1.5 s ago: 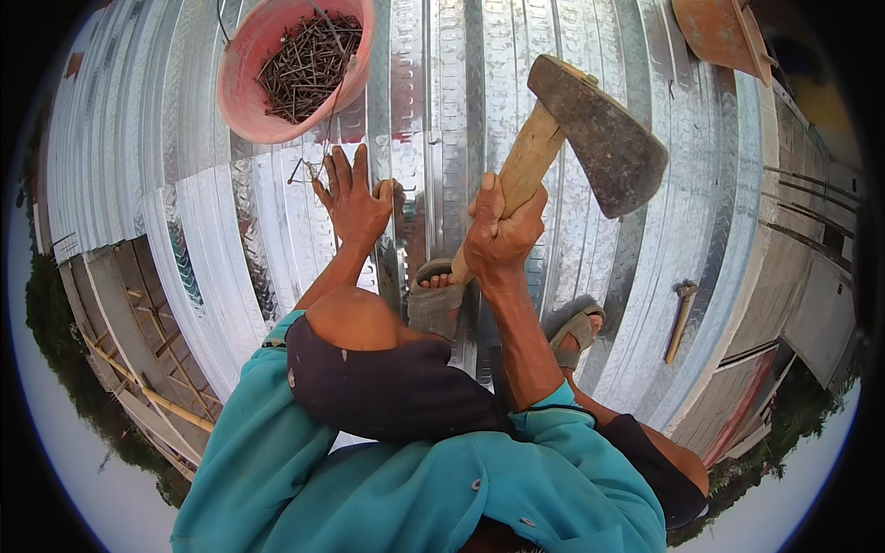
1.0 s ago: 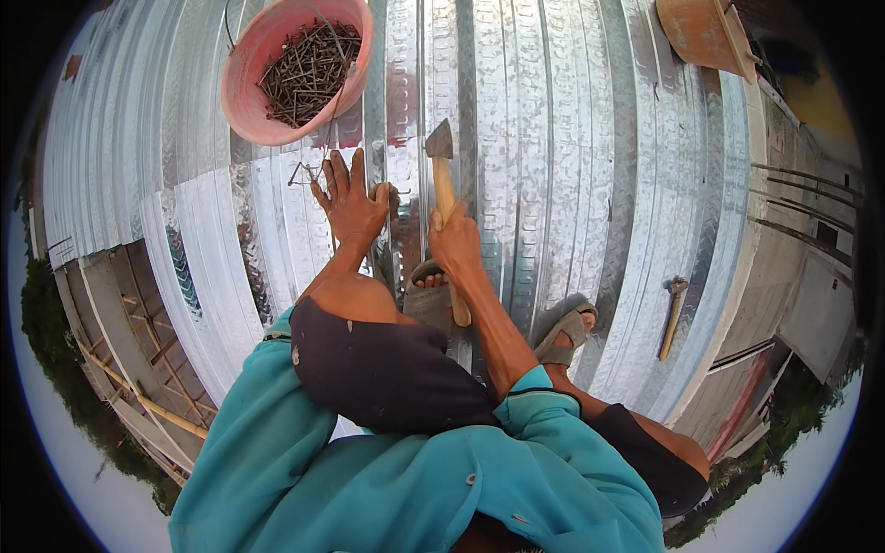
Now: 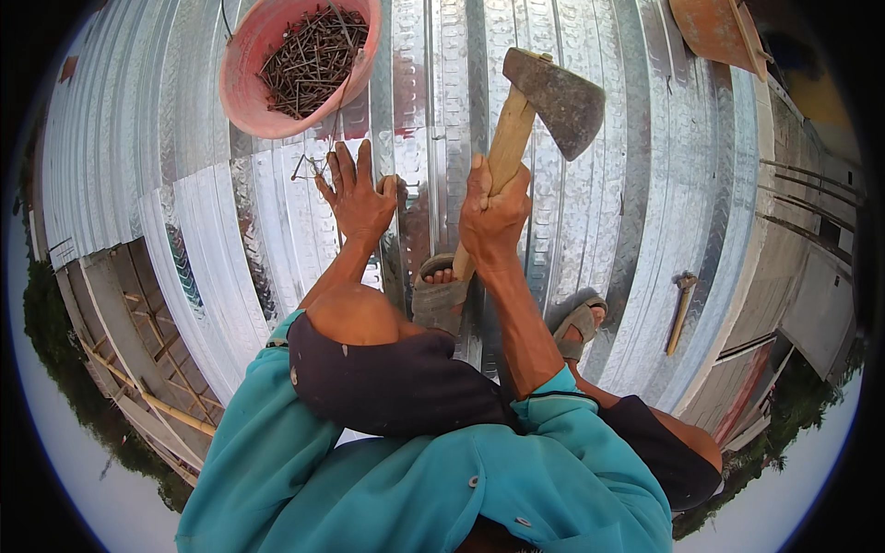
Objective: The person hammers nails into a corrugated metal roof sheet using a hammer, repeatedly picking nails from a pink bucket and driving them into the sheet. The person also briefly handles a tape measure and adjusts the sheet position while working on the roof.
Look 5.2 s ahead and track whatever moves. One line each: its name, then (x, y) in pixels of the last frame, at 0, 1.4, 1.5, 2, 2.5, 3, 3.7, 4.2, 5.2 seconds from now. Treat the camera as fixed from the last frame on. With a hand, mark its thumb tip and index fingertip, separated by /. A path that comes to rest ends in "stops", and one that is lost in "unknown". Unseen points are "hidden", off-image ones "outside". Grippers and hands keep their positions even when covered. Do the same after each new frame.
wooden-handled hatchet: (513, 131) (465, 170) (534, 120) (459, 176) (459, 156) (454, 189) (604, 108) (540, 127) (566, 143)
left hand: (388, 179)/(361, 143) (387, 184)/(360, 147) (386, 180)/(363, 144) (392, 177)/(367, 139) (387, 178)/(361, 141) (390, 175)/(366, 138) (347, 196)/(314, 188) (321, 208)/(311, 214) (330, 210)/(319, 219)
right hand: (468, 167)/(487, 172) (453, 182)/(471, 188) (468, 163)/(487, 170) (455, 174)/(474, 180) (446, 170)/(465, 180) (446, 198)/(464, 201) (572, 133)/(579, 139) (520, 156)/(529, 158) (543, 173)/(562, 171)

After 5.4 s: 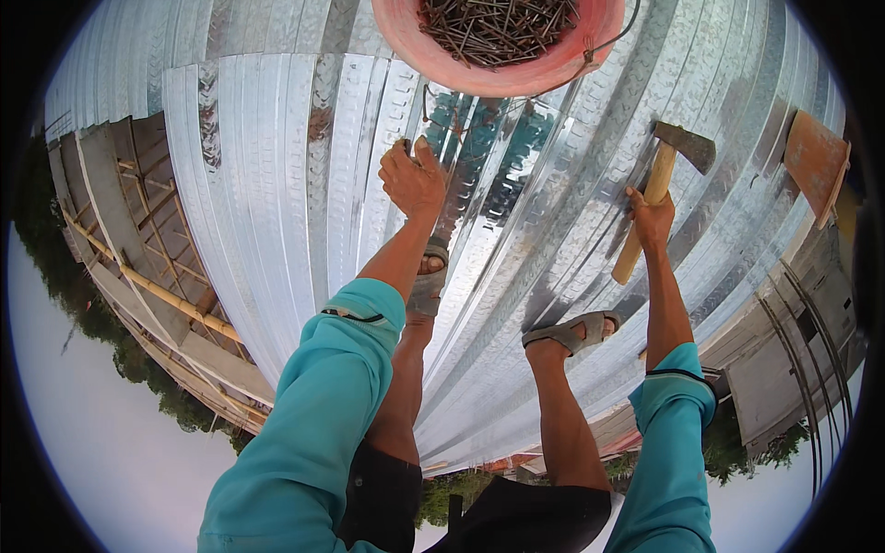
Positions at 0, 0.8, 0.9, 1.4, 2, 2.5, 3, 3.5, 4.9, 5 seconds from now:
wooden-handled hatchet: (658, 177) (670, 184) (668, 191) (670, 200) (668, 194) (663, 182) (646, 174) (624, 206) (487, 190) (466, 175)
left hand: (423, 143)/(401, 143) (340, 121)/(300, 84) (341, 127)/(303, 87) (341, 135)/(303, 94) (344, 131)/(300, 90) (404, 120)/(415, 90) (453, 15)/(473, 15) (486, 23)/(496, 17) (419, 63)/(424, 57) (417, 60)/(423, 54)
right hand: (627, 188)/(641, 191) (639, 191)/(652, 196) (639, 193)/(651, 199) (639, 205)/(650, 204) (639, 200)/(650, 205) (633, 192)/(643, 197) (617, 176)/(624, 184) (586, 216)/(598, 224) (454, 257)/(488, 240) (420, 238)/(459, 213)

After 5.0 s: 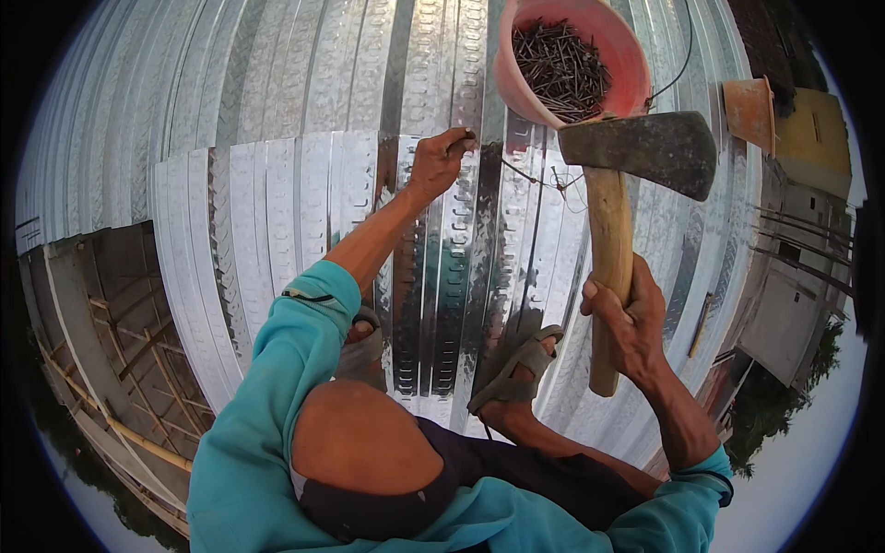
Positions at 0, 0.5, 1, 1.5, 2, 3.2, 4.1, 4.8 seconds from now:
wooden-handled hatchet: (610, 221) (529, 219) (501, 196) (528, 187) (547, 187) (559, 245) (564, 242) (536, 241)
dark steel nail: (467, 142) (483, 151) (489, 155) (488, 155) (491, 156) hidden hidden hidden
left hand: (473, 143)/(476, 137) (480, 155)/(481, 147) (480, 161)/(487, 152) (476, 159)/(488, 148) (485, 161)/(490, 152) (485, 71)/(483, 65) (549, 81)/(548, 70) (461, 131)/(460, 118)
right hand: (589, 289)/(599, 261) (514, 246)/(536, 230) (485, 222)/(512, 209) (494, 218)/(525, 211) (492, 217)/(521, 217) (519, 249)/(523, 254) (531, 247)/(530, 254) (505, 259)/(515, 259)

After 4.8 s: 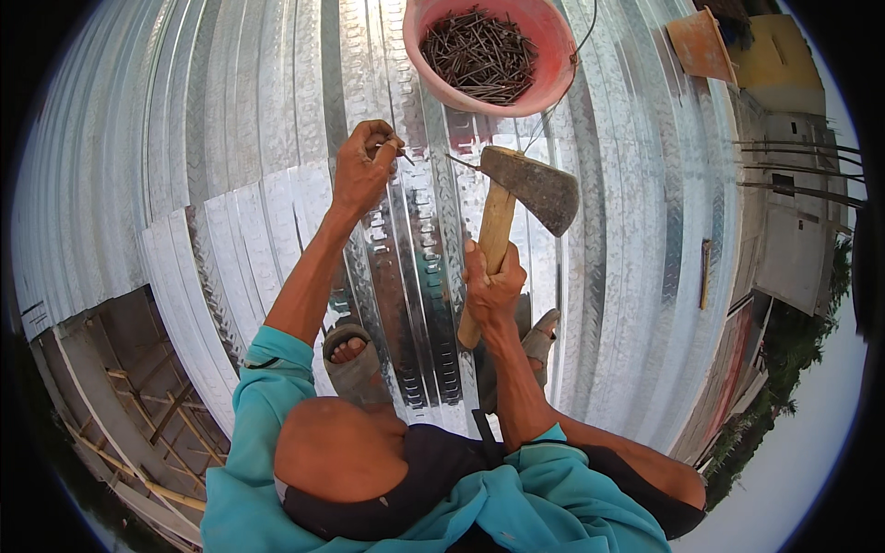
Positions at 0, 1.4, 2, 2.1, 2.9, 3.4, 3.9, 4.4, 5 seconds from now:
wooden-handled hatchet: (496, 221) (455, 172) (476, 188) (449, 204) (447, 204) (450, 200) (497, 192) (503, 181) (443, 194)
dark steel nail: (405, 155) (442, 155) (441, 153) (437, 161) (436, 162) (443, 162) (450, 155) (436, 154) hidden
left hand: (396, 138)/(393, 126) (437, 155)/(437, 149) (435, 158)/(433, 150) (437, 157)/(437, 150) (433, 158)/(435, 150) (435, 160)/(437, 153) (441, 160)/(440, 148) (426, 165)/(427, 150) (416, 193)/(407, 164)
right hand: (469, 246)/(481, 244) (442, 212)/(485, 166) (446, 226)/(479, 184) (445, 230)/(468, 191) (444, 231)/(469, 192) (443, 223)/(471, 185) (465, 226)/(509, 199) (450, 222)/(495, 190) (434, 221)/(460, 197)

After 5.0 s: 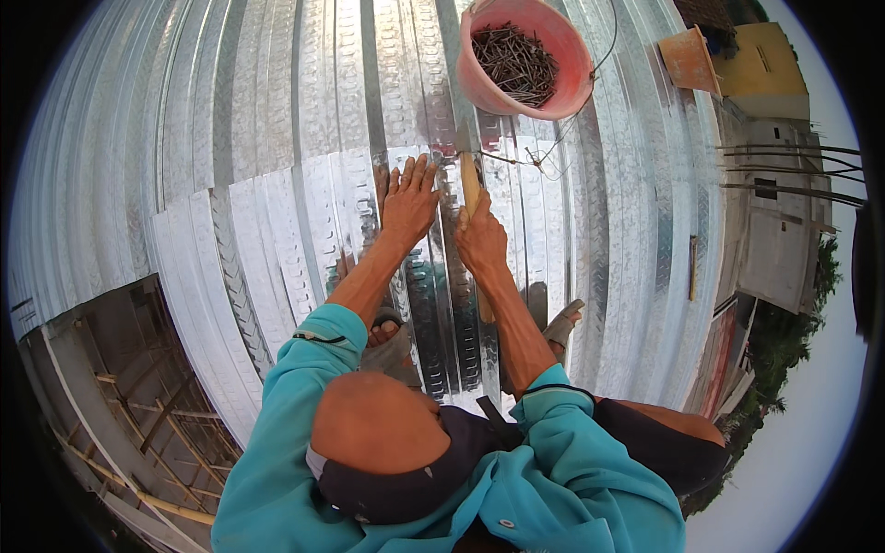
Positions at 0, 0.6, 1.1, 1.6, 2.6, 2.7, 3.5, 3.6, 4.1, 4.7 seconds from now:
wooden-handled hatchet: (470, 188) (483, 152) (528, 158) (553, 174) (478, 172) (488, 163) (477, 173) (526, 151) (519, 172) (481, 159)
left hand: (440, 189)/(431, 162) (438, 195)/(429, 165) (435, 199)/(425, 168) (439, 205)/(426, 172) (439, 201)/(426, 167) (435, 201)/(421, 166) (436, 202)/(424, 166) (431, 205)/(420, 169) stops
right hand: (463, 212)/(485, 191) (469, 188)/(507, 159) (476, 196)/(511, 175) (486, 193)/(508, 192) (469, 192)/(487, 198) (468, 184)/(486, 191) (465, 195)/(482, 202) (482, 176)/(499, 184) (470, 187)/(489, 193) (462, 179)/(476, 194)

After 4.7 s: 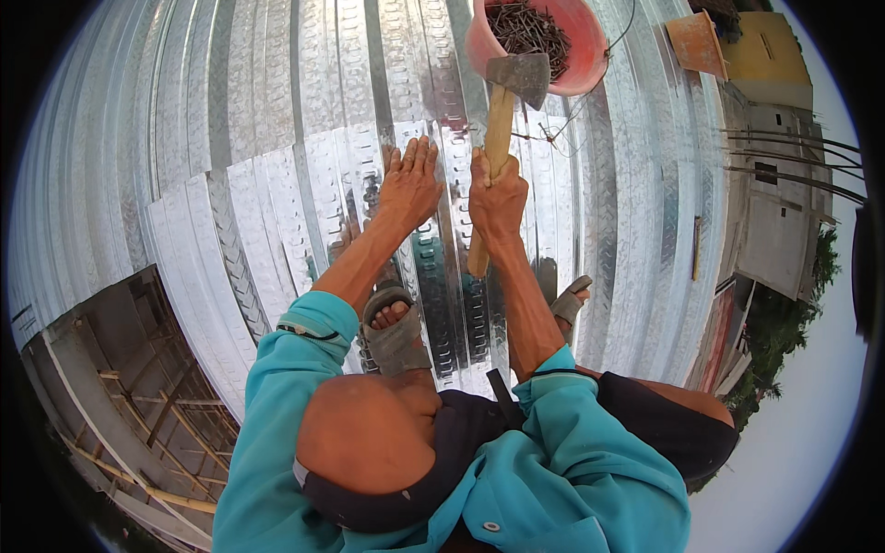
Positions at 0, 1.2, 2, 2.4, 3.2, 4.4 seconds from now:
wooden-handled hatchet: (498, 133) (478, 141) (485, 153) (481, 167) (477, 171) (493, 182)
right hand: (478, 152)/(492, 168) (460, 161)/(479, 176) (469, 169)/(487, 185) (468, 184)/(487, 194) (464, 187)/(483, 200) (463, 197)/(470, 205)

